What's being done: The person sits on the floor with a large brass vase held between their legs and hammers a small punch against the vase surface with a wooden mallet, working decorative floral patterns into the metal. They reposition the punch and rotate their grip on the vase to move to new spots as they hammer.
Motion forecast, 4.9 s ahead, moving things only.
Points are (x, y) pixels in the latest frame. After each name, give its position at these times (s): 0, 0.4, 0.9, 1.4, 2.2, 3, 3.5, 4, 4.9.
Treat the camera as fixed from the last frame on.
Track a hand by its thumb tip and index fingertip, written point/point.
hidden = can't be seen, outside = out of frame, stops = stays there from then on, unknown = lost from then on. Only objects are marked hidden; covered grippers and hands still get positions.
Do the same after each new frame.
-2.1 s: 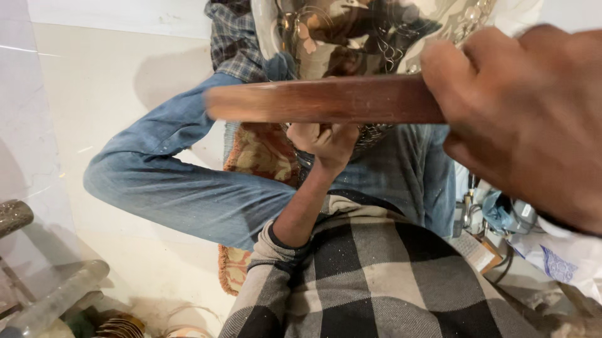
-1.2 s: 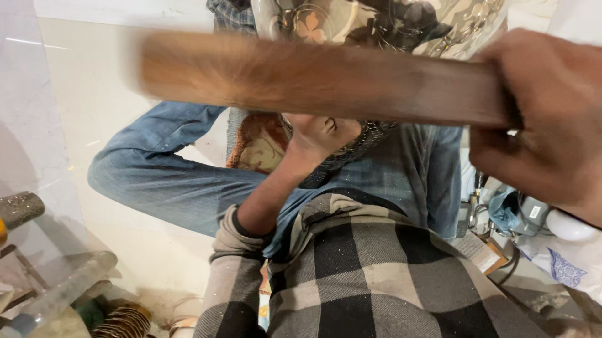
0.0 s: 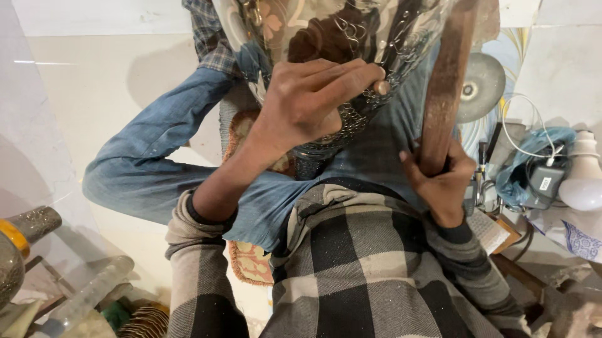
flat wooden mallet stick: (448, 84) (410, 82) (367, 77) (362, 88) (449, 100) (388, 49) (318, 88) (347, 61) (476, 72)
small metal punch: (379, 86) hidden hidden hidden (311, 45) hidden hidden hidden (239, 56)
left hand: (342, 97)/(372, 73) (343, 96)/(369, 81) (322, 98)/(333, 90) (335, 106)/(344, 96) (326, 53)/(324, 37) (337, 91)/(345, 71) (338, 78)/(335, 68) (339, 81)/(346, 65) (255, 62)/(227, 32)
right hand: (408, 156)/(425, 147) (464, 145)/(482, 124) (452, 145)/(470, 109) (458, 136)/(481, 100) (392, 161)/(404, 157) (500, 122)/(516, 64) (485, 117)/(475, 56) (482, 108)/(478, 58) (416, 124)/(425, 118)

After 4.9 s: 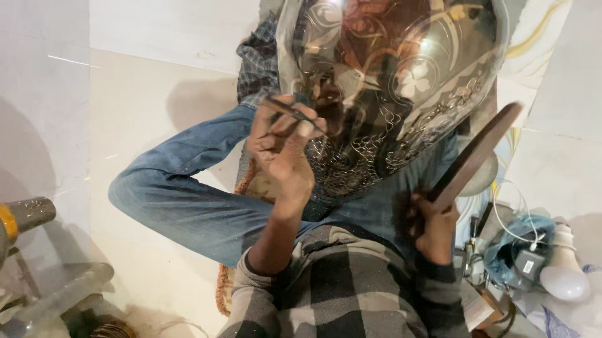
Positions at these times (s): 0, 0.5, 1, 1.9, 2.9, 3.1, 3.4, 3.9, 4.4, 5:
flat wooden mallet stick: (475, 158) (488, 147) (457, 133) (402, 68) (356, 27) (383, 22) (402, 70) (433, 120) (459, 129) (472, 73)
small metal punch: (294, 114) (376, 21) (376, 43) hidden hidden hidden hidden hidden (430, 22) (429, 29)
left hand: (307, 121)/(289, 95) (373, 45)/(383, 9) (366, 66)/(388, 33) (348, 64)/(367, 58) (349, 93)/(369, 79) (356, 111)/(381, 75) (352, 114)/(393, 82) (365, 84)/(392, 74) (383, 33)/outside (414, 62)/(446, 49)
right hand: (419, 191)/(428, 187) (418, 194)/(426, 191) (406, 186)/(421, 174) (498, 143)/(501, 68) (477, 140)/(488, 84) (469, 143)/(484, 88) (473, 164)/(491, 116) (428, 195)/(453, 172) (405, 198)/(420, 183) (477, 162)/(504, 144)

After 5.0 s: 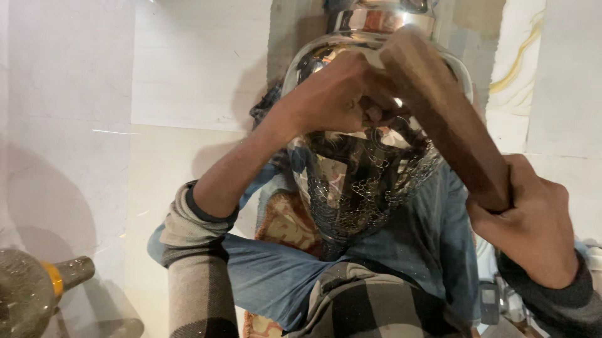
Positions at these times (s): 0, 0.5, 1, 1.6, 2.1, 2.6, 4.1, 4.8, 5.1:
flat wooden mallet stick: (447, 117) (484, 96) (427, 62) (443, 73) (432, 107) (458, 169) (340, 76) (429, 48) (390, 88)
small metal punch: (396, 93) (396, 97) (381, 92) (391, 95) (392, 116) (393, 136) (345, 109) (366, 108) (370, 111)
left hand: (389, 117)/(412, 107) (364, 104)/(402, 87) (351, 101)/(383, 77) (361, 113)/(390, 90) (365, 118)/(401, 113) (370, 126)/(407, 126) (339, 113)/(347, 105) (336, 113)/(357, 95) (345, 117)/(375, 107)
right hand: (469, 194)/(490, 175) (457, 193)/(469, 168) (484, 136)/(490, 88) (480, 148)/(496, 107) (462, 192)/(481, 164) (424, 228)/(443, 213) (459, 135)/(448, 63) (456, 143)/(461, 88) (491, 168)/(498, 126)

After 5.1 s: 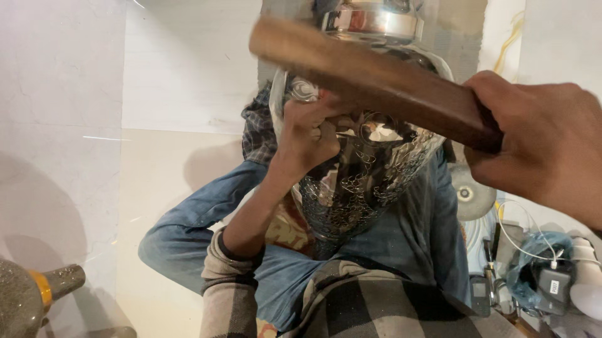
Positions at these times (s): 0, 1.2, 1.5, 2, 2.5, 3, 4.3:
flat wooden mallet stick: (376, 84) (472, 174) (426, 124) (346, 75) (353, 59) (450, 45) (519, 202)
small metal punch: (357, 107) (376, 120) (361, 119) (336, 117) (323, 122) (349, 118) (385, 159)
left hand: (333, 114)/(362, 103) (348, 129)/(381, 111) (339, 131)/(370, 114) (325, 126)/(334, 111) (330, 125)/(333, 115) (329, 117)/(347, 105) (346, 143)/(390, 147)
right hand: (475, 159)/(480, 119) (420, 226)/(436, 217) (469, 194)/(484, 167) (468, 142)/(458, 91) (429, 143)/(420, 96) (439, 142)/(442, 102) (425, 207)/(443, 200)

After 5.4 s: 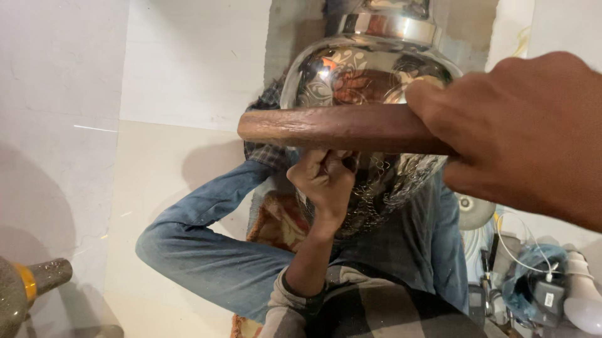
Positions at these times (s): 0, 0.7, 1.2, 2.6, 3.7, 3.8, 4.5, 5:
flat wooden mallet stick: (357, 129) (504, 85) (446, 137) (423, 158) (347, 129) (355, 108) (325, 101) (366, 136)
small metal punch: hidden (378, 138) (394, 149) (366, 134) hidden hidden (349, 141) (374, 156)
left hand: (333, 149)/(336, 132) (344, 150)/(373, 123) (352, 160)/(395, 137) (348, 138)/(367, 118) (333, 144)/(339, 136) (340, 141)/(346, 137) (341, 143)/(354, 133) (342, 156)/(362, 148)
right hand: (460, 164)/(443, 117) (450, 181)/(460, 157) (453, 203)/(478, 186) (400, 217)/(417, 207) (437, 170)/(427, 126) (452, 164)/(445, 127) (428, 149)/(421, 84) (468, 181)/(472, 152)

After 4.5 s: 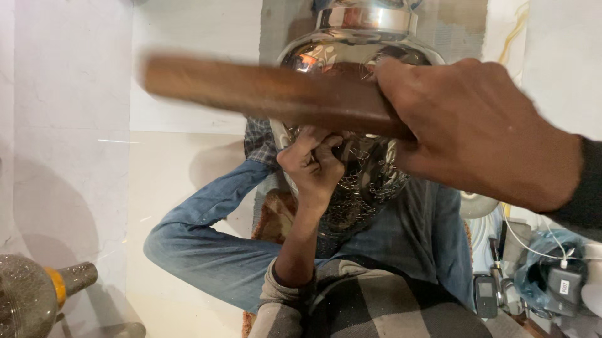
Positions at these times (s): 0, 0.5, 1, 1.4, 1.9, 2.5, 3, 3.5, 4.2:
flat wooden mallet stick: (292, 97) (348, 128) (447, 182) (452, 201) (425, 75) (319, 125) (338, 97) (305, 91) (292, 112)
small metal punch: (329, 134) (355, 147) (381, 160) (372, 152) (354, 139) (336, 136) (322, 133) (330, 136) hidden
left hand: (323, 137)/(333, 126) (327, 149)/(344, 140) (353, 149)/(391, 155) (341, 149)/(378, 141) (326, 147)/(344, 134) (323, 146)/(319, 138) (328, 139)/(327, 129) (326, 139)/(326, 126) (324, 149)/(334, 136)
right hand: (396, 136)/(382, 72) (451, 166)/(452, 136) (427, 226)/(444, 219) (411, 240)/(426, 232) (466, 177)/(478, 147) (433, 160)/(422, 113) (407, 165)/(414, 120) (393, 143)/(383, 76) (433, 135)/(419, 98)

